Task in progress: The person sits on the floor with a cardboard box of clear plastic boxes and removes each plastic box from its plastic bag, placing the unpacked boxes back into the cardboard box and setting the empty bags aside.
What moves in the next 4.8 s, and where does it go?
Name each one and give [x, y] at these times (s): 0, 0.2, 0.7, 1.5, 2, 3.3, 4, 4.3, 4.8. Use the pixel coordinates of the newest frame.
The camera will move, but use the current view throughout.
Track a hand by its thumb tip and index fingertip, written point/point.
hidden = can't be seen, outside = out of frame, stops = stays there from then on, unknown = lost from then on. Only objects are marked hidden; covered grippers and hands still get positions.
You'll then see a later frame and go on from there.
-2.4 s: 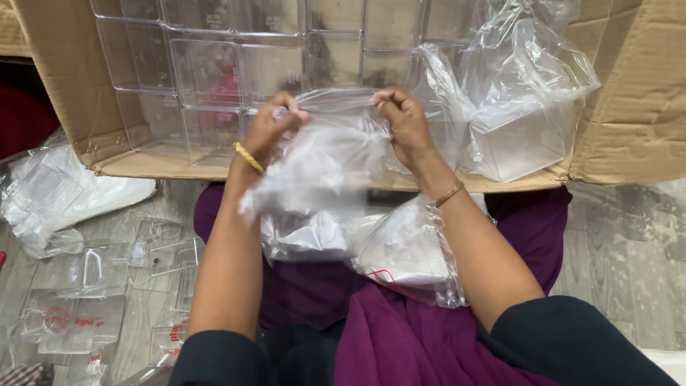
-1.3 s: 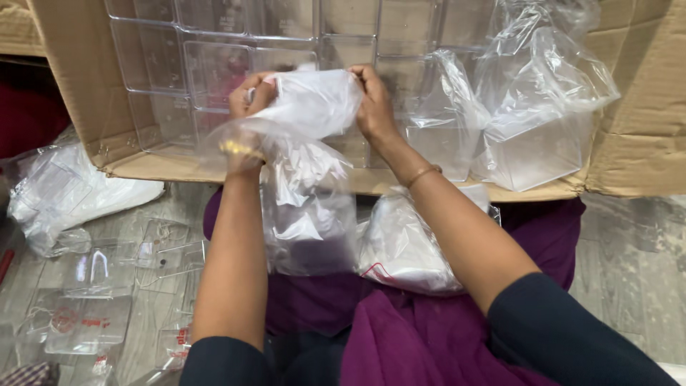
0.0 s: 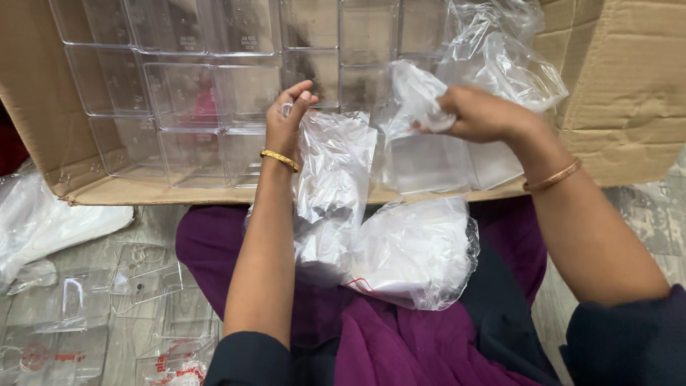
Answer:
bunch of loose clear plastic bags: [332, 182] [333, 183] [331, 158] [337, 146] [361, 134] [349, 100] [207, 114] [166, 121] [337, 90]
clear plastic box in a bag: hidden hidden [369, 27] [369, 27] [369, 27] [404, 32] [345, 180] [347, 128] [350, 153]
left hand: [309, 85]/[312, 74] [305, 83]/[319, 79] [322, 38]/[338, 44] [344, 54]/[339, 58] [337, 29]/[357, 41] outside outside/[339, 12] outside outside
right hand: [421, 126]/[425, 119] [433, 130]/[427, 111] [361, 63]/[355, 58] [379, 57]/[375, 55] [414, 37]/[413, 61] outside [354, 88]/[335, 100] [359, 73]/[358, 81] [387, 55]/[382, 42]

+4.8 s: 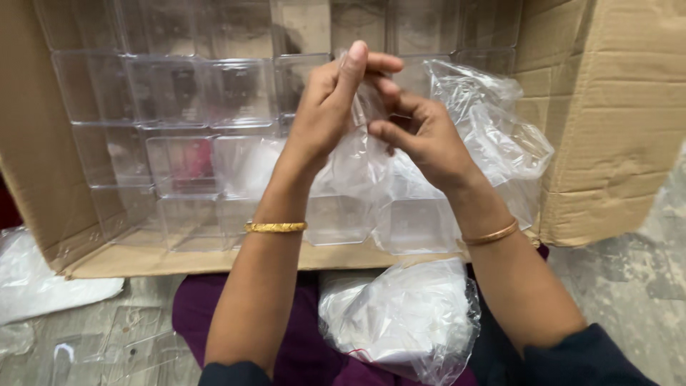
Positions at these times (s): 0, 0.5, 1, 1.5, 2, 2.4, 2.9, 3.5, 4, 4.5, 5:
bunch of loose clear plastic bags: [332, 161] [342, 157] [384, 103] [401, 88] [400, 80] [371, 119] [230, 127] [261, 123] [318, 134] [412, 170] [409, 89]
clear plastic box in a bag: hidden hidden hidden [420, 35] [422, 30] [448, 59] [383, 215] [345, 219] stops
left hand: [360, 55]/[395, 72] [383, 85]/[390, 111] [390, 26]/[370, 45] outside/[384, 2] outside outside [409, 41]/[387, 51] [390, 37]/[415, 44] [395, 44]/[405, 58] [380, 98]/[372, 127] [380, 48]/[370, 54]
right hand: [379, 126]/[373, 112] [422, 110]/[414, 105] [480, 15]/[479, 12] [467, 15]/[458, 2] outside [494, 11]/[476, 9] [397, 157]/[384, 156] [401, 132]/[396, 112] [408, 115]/[399, 110] [481, 168]/[474, 191] [449, 58]/[444, 44]

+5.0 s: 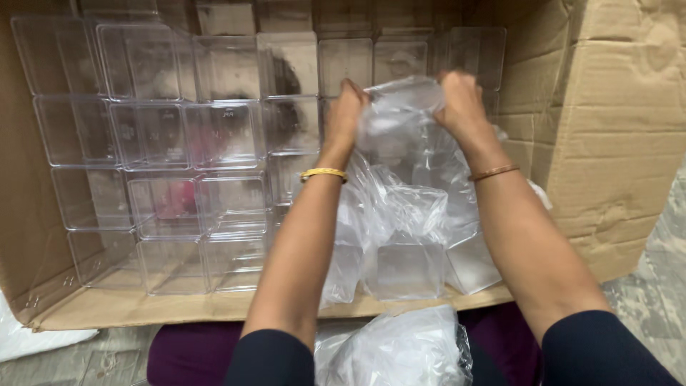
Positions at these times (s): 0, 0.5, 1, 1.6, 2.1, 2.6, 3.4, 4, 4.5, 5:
bunch of loose clear plastic bags: [399, 123] [418, 111] [434, 159] [398, 216] [363, 216] hidden hidden hidden hidden hidden
clear plastic box in a bag: [402, 123] [430, 101] [429, 138] [399, 271] [368, 268] [379, 239] [373, 257] [379, 259] stops
left hand: [370, 85]/[361, 90] [387, 60]/[397, 64] [371, 87]/[379, 85] [363, 132]/[352, 120] [330, 183]/[324, 143] [377, 197]/[367, 170] [371, 201]/[366, 198] [375, 210]/[365, 207] [369, 213]/[363, 208] [379, 211]/[385, 189]
right hand: [438, 94]/[433, 81] [491, 50]/[467, 49] [481, 73]/[456, 58] [410, 205]/[409, 223] [382, 234]/[376, 218] [372, 198]/[371, 189] [529, 102]/[542, 38] [453, 160]/[481, 115] [430, 178]/[430, 159] [386, 225]/[380, 179]

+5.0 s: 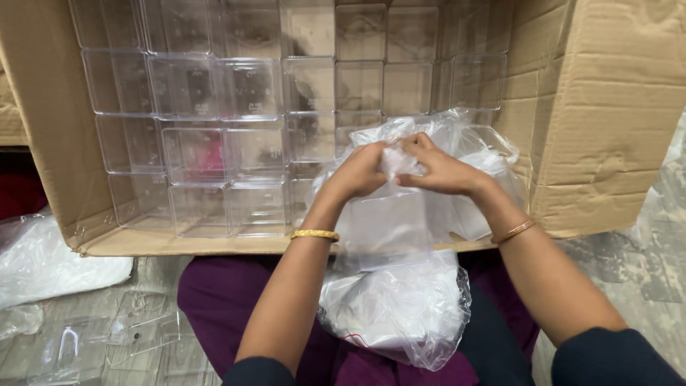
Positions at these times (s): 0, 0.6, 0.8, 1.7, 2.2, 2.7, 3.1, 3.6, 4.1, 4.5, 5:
clear plastic box in a bag: [480, 204] [489, 193] [493, 188] [483, 199] [487, 181] [470, 184] [473, 184] [504, 187] [547, 191] [507, 191] [527, 218]
clear plastic box in a bag: [343, 197] [343, 197] [343, 197] [343, 197] [350, 179] [342, 176] [344, 158] [460, 120] hidden hidden hidden
clear plastic box in a bag: [386, 223] [396, 222] [391, 226] [396, 222] [409, 225] [401, 226] [394, 222] [453, 187] [450, 179] [404, 211] [441, 191]
left hand: [389, 175]/[395, 155] [405, 174]/[417, 136] [405, 169]/[405, 153] [389, 154]/[403, 131] [409, 158]/[412, 126] [416, 166]/[407, 90] [420, 170]/[445, 120] [286, 152]/[287, 141] [333, 155]/[328, 147] [397, 150]/[398, 126] [302, 124]/[309, 109]
right hand: [396, 185]/[390, 145] [416, 165]/[422, 120] [411, 168]/[415, 127] [453, 152]/[450, 137] [414, 183]/[418, 124] [402, 176]/[399, 151] [403, 164]/[400, 155] [496, 98]/[496, 104] [468, 119]/[471, 89] [396, 168]/[390, 101] [489, 124]/[491, 139]

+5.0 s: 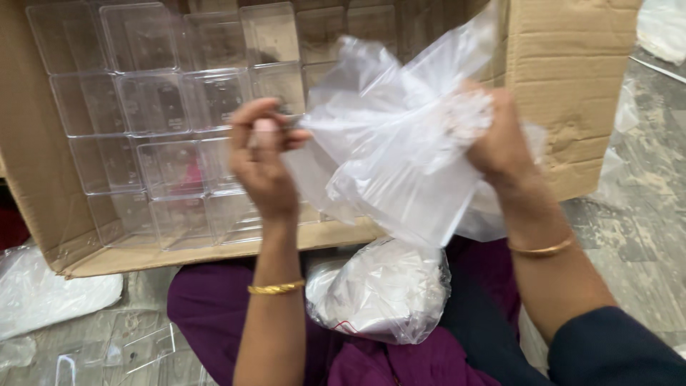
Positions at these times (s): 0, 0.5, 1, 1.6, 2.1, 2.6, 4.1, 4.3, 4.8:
clear plastic box in a bag: [413, 177] [665, 204] [677, 241] [626, 137] [628, 160] stops
clear plastic box: hidden [335, 148] [335, 148] [335, 148] [335, 148] [335, 148] [335, 140] [327, 150] [338, 188]
clear plastic box: hidden [382, 134] [382, 134] [382, 134] [382, 134] [382, 134] [384, 135] [391, 137] [391, 188]
left hand: [271, 126]/[276, 111] [366, 204]/[367, 182] [350, 227]/[350, 212] [344, 243]/[340, 231] [355, 237]/[351, 224] [364, 223]/[363, 210] [317, 140]/[311, 130] [307, 147]/[302, 138] [322, 163]/[322, 161]
right hand: [449, 108]/[453, 123] outside outside [608, 129]/[617, 120] [612, 106]/[603, 102] unknown

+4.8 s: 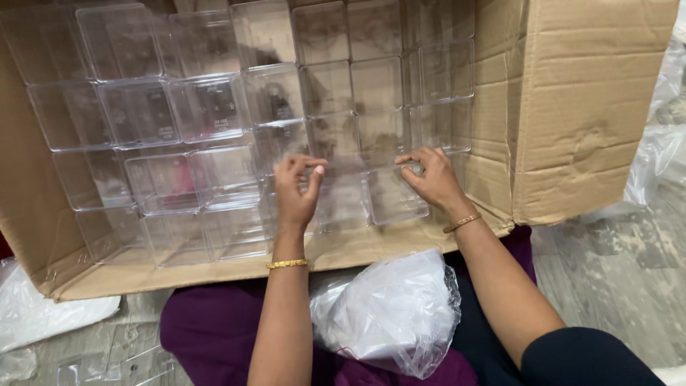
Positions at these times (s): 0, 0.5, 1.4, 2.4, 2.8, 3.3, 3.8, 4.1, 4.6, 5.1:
packet of plastic bags with red print: [388, 313] [388, 313] [388, 313] [388, 313] [388, 313] [393, 234] [390, 238] [390, 250] [391, 258] [387, 258]
left hand: [324, 169]/[323, 166] [340, 174]/[333, 178] [330, 166]/[335, 175] [330, 166]/[336, 176] [331, 167]/[337, 177] [338, 156]/[349, 151] [334, 164]/[374, 160] [342, 171]/[386, 173] [348, 175]/[393, 182] [344, 172]/[388, 175]
right hand: [405, 171]/[401, 164] [388, 167]/[392, 163] [391, 162]/[394, 169] [408, 182]/[406, 171] [422, 259]/[420, 243] [453, 143]/[453, 138] [437, 153]/[433, 141] [428, 183]/[425, 164] [407, 207]/[407, 189] [399, 211]/[398, 183]

